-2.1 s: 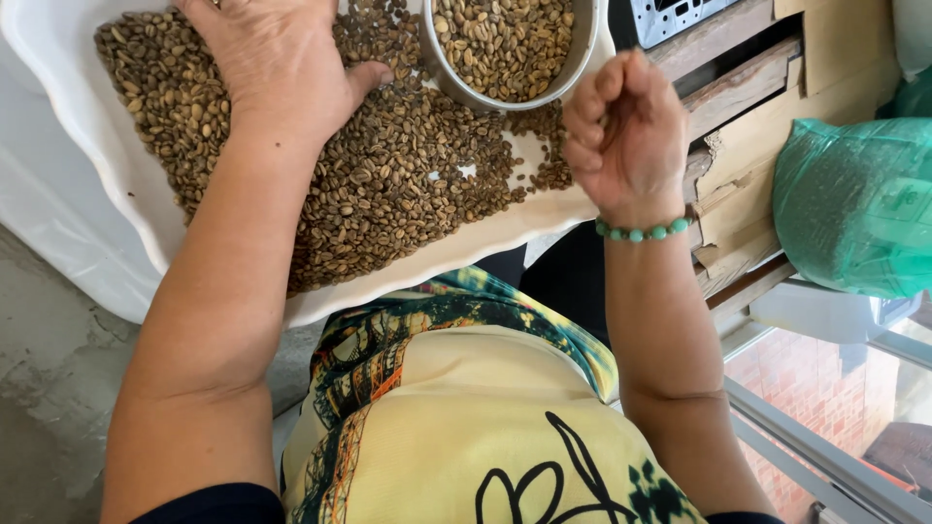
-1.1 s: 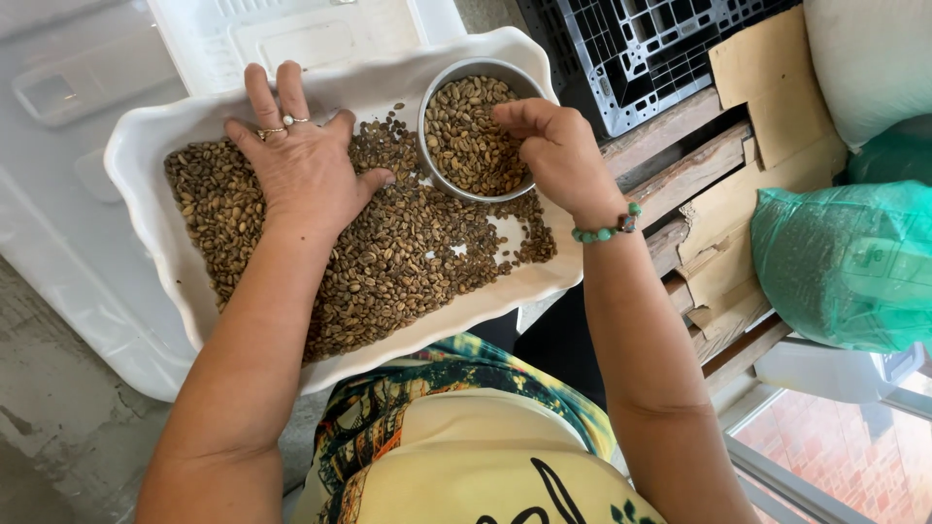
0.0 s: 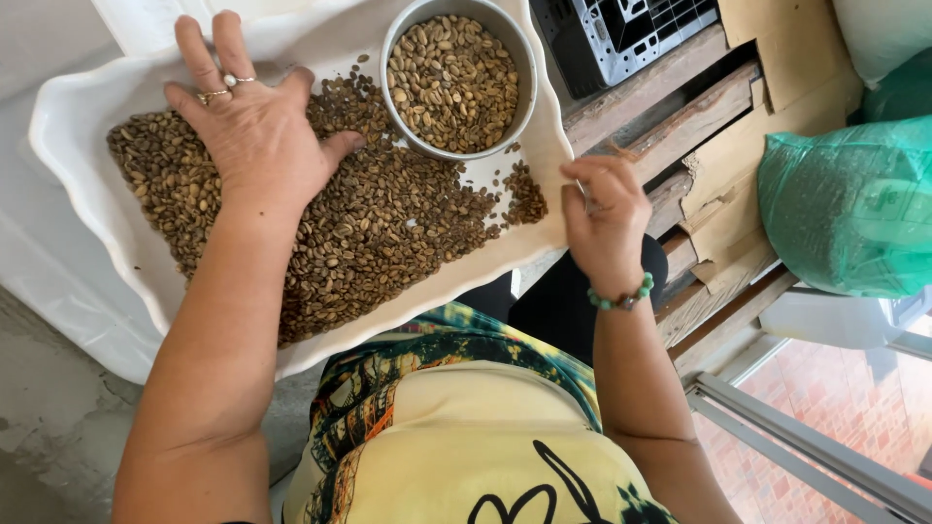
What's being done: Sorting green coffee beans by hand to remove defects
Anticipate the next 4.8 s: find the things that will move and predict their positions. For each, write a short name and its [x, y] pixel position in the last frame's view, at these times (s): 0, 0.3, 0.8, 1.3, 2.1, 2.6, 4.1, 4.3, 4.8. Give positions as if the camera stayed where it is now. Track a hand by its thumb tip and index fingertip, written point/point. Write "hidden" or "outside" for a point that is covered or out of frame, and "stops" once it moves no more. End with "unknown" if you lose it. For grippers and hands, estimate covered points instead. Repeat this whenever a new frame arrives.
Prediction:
right hand: [566, 185]/[560, 174] [562, 184]/[570, 142] [537, 189]/[526, 180] [512, 204]/[498, 186] [494, 190]/[485, 182] [486, 183]/[495, 185] [585, 212]/[603, 200] [616, 203]/[622, 192] [559, 192]/[556, 161]

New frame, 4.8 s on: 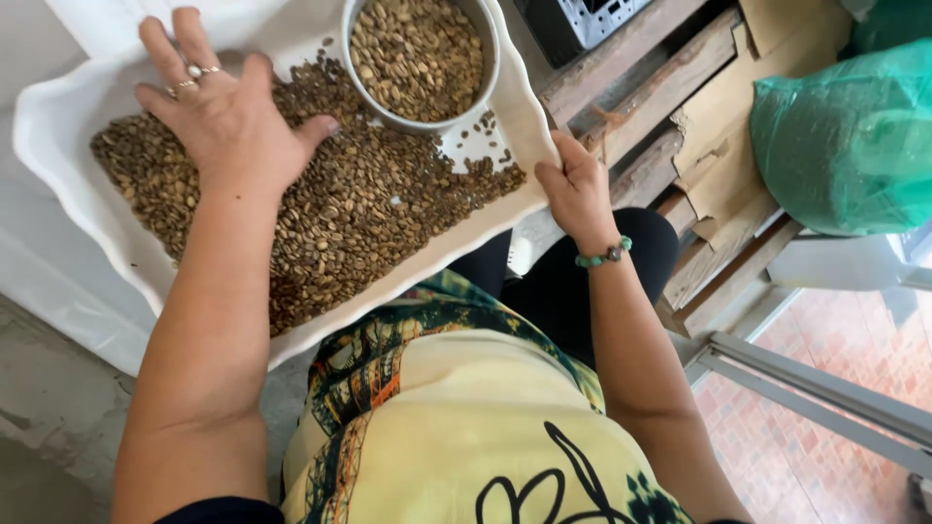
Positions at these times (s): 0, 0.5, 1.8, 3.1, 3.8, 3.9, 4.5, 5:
left hand: [329, 111]/[250, 83] [331, 88]/[279, 45] [343, 87]/[281, 67] [474, 215]/[467, 207] [486, 199]/[470, 202] [489, 198]/[476, 203] [470, 204]/[478, 201] [477, 211]/[477, 203]
right hand: [543, 166]/[538, 134] [548, 173]/[547, 138] [524, 155]/[532, 146] [527, 204]/[525, 180] [525, 203]/[528, 165] [524, 201]/[536, 155] [529, 197]/[558, 156] [476, 204]/[465, 205]

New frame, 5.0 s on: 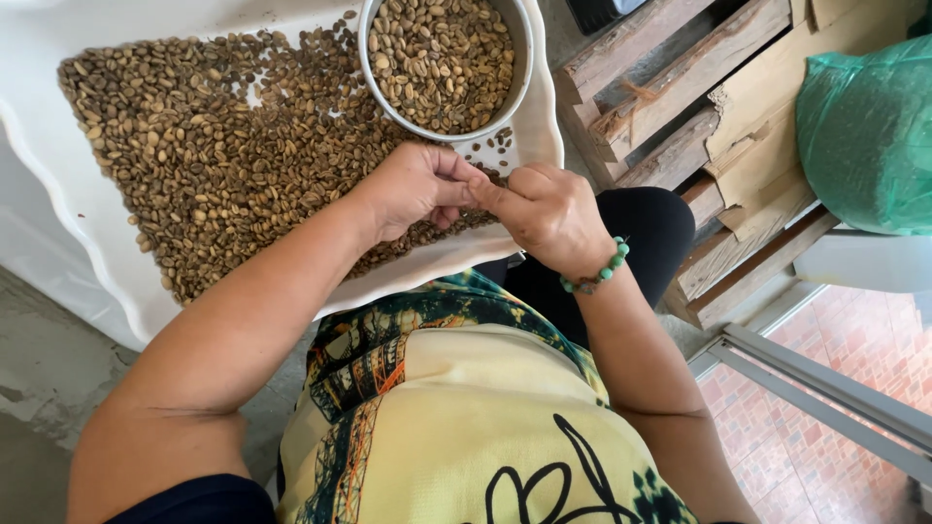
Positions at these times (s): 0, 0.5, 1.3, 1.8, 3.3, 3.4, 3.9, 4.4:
left hand: [483, 193]/[483, 185] [464, 199]/[474, 187] [464, 198]/[483, 182] [428, 203]/[442, 211] [456, 175]/[452, 185] [455, 175]/[452, 186] [443, 167]/[438, 185] [425, 179]/[427, 192]
right hand: [482, 184]/[471, 185] [468, 195]/[465, 183] [468, 195]/[475, 191] [569, 155]/[559, 142] [537, 153]/[557, 126] stops

